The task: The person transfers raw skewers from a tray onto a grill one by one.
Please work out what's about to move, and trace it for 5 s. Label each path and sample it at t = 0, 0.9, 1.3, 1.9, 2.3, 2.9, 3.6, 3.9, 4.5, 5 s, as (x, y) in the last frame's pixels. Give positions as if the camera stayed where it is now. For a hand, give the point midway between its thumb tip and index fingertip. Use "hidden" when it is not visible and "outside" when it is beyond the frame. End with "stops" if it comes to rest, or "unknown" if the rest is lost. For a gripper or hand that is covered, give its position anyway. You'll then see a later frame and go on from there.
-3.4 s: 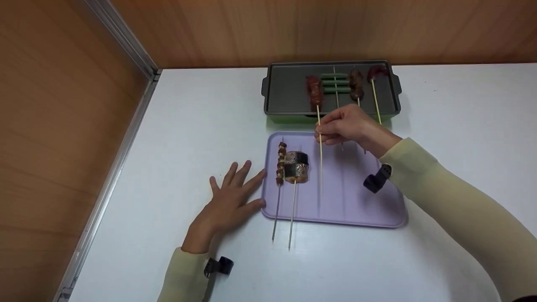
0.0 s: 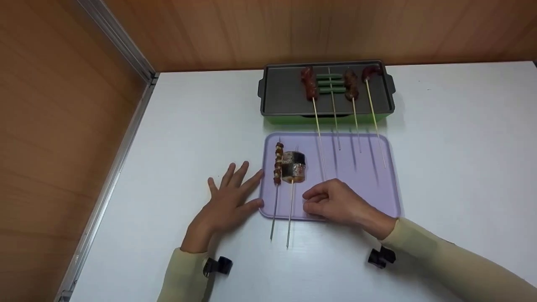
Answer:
silver and black fish skewer: (293, 182) (293, 182) (293, 183) (295, 183) (301, 185) (305, 195) (294, 182) (294, 153) (294, 119) (293, 108)
right hand: (300, 204) (288, 202) (284, 203) (288, 203) (295, 205) (303, 218) (293, 204) (291, 175) (288, 137) (288, 123)

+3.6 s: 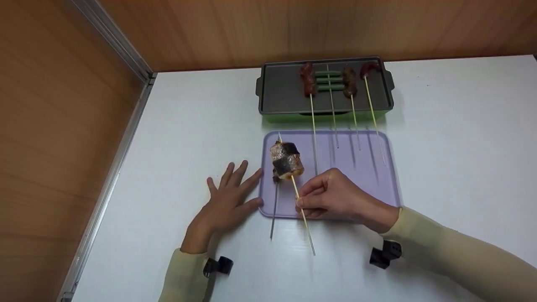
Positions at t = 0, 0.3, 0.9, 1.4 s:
silver and black fish skewer: (293, 180) (293, 152) (292, 117) (291, 106)
right hand: (293, 203) (291, 173) (287, 135) (286, 121)

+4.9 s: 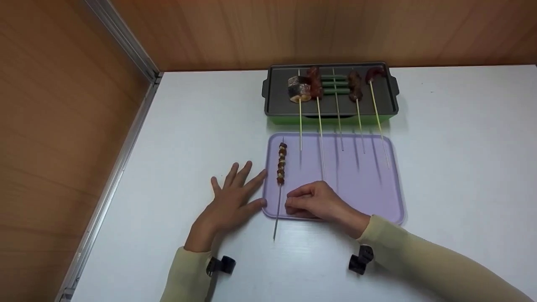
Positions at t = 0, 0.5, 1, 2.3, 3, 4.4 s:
skewer of small brown and yellow chunks: (280, 178) (280, 178) (280, 177) (275, 178) (281, 123) (282, 102)
right hand: (283, 201) (275, 199) (270, 202) (272, 206) (275, 147) (276, 118)

